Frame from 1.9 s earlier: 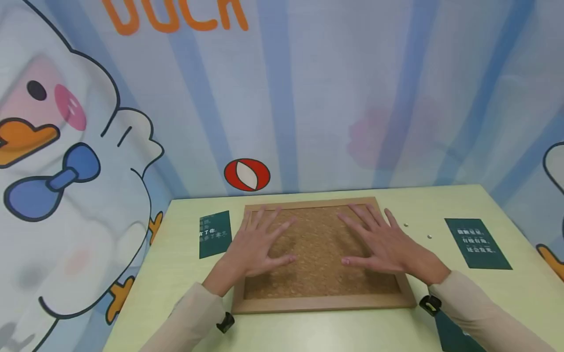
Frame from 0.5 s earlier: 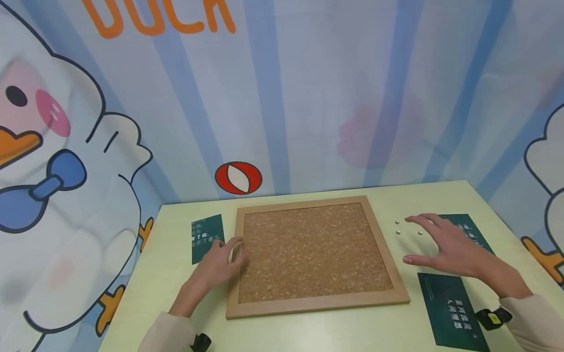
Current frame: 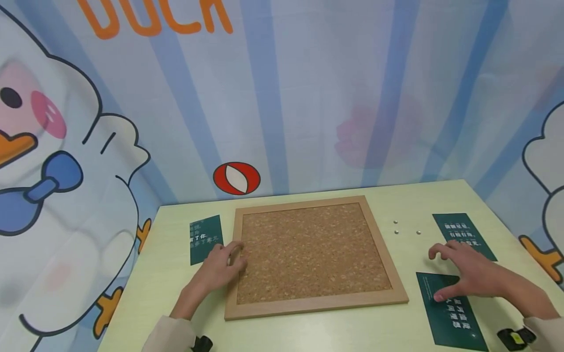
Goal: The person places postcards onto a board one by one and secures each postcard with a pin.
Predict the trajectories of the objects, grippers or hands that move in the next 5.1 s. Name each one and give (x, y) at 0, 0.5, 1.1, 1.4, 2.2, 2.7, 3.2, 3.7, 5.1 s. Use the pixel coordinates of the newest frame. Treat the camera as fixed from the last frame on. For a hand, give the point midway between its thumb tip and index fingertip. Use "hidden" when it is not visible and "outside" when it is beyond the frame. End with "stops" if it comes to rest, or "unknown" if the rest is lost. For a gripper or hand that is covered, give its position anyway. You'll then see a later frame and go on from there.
green postcard with two lines of large white text: (450, 310) (451, 309) (450, 307) (446, 300) (430, 278) (389, 254) (330, 235) (289, 233) (261, 237)
right hand: (416, 269) (425, 279) (427, 279) (425, 273) (411, 254) (374, 232) (323, 215) (285, 214) (258, 222)

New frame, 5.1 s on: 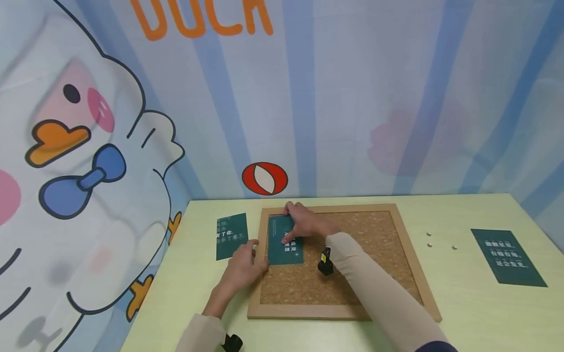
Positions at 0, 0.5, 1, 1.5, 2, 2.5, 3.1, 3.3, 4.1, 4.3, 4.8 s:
right hand: (282, 224) (282, 224) (283, 224) (283, 222) (316, 209) (386, 212) (430, 246) (435, 250) (441, 246) stops

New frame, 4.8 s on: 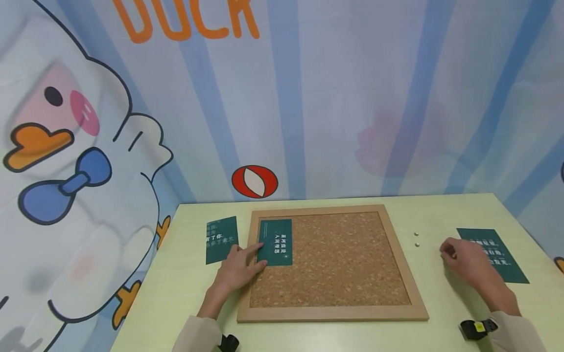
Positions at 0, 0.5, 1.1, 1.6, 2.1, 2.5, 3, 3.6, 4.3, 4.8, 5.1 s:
small silver pin: (441, 252) (442, 254) (423, 240) (379, 219) (324, 225) (299, 243) (290, 255) stops
right hand: (429, 247) (431, 249) (411, 236) (369, 217) (320, 222) (297, 239) (288, 251) (287, 252) (289, 251) stops

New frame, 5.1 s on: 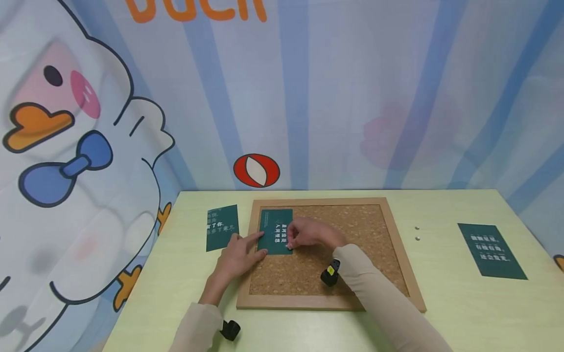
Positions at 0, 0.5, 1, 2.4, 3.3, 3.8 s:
right hand: (288, 239) (287, 240) (287, 240) (288, 241) (293, 243) (352, 227)

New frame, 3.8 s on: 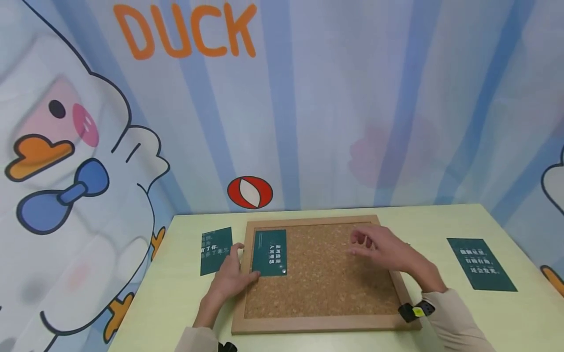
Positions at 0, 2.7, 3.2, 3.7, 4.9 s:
green postcard with three lines of white text: (480, 263) hidden (479, 271) (479, 268) (383, 238)

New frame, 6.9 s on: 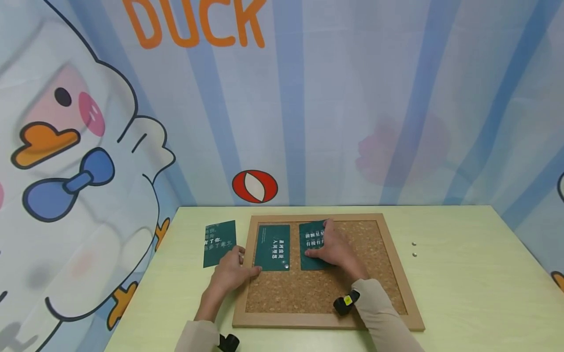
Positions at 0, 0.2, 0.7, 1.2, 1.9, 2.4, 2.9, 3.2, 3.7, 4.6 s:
left hand: (254, 254) (254, 254) (255, 254) (255, 254) (257, 239) (288, 227) (304, 222) stops
right hand: (312, 233) (312, 234) (313, 236) (313, 236) (313, 236) (313, 235) (314, 236) (314, 236) (314, 236) (386, 229)

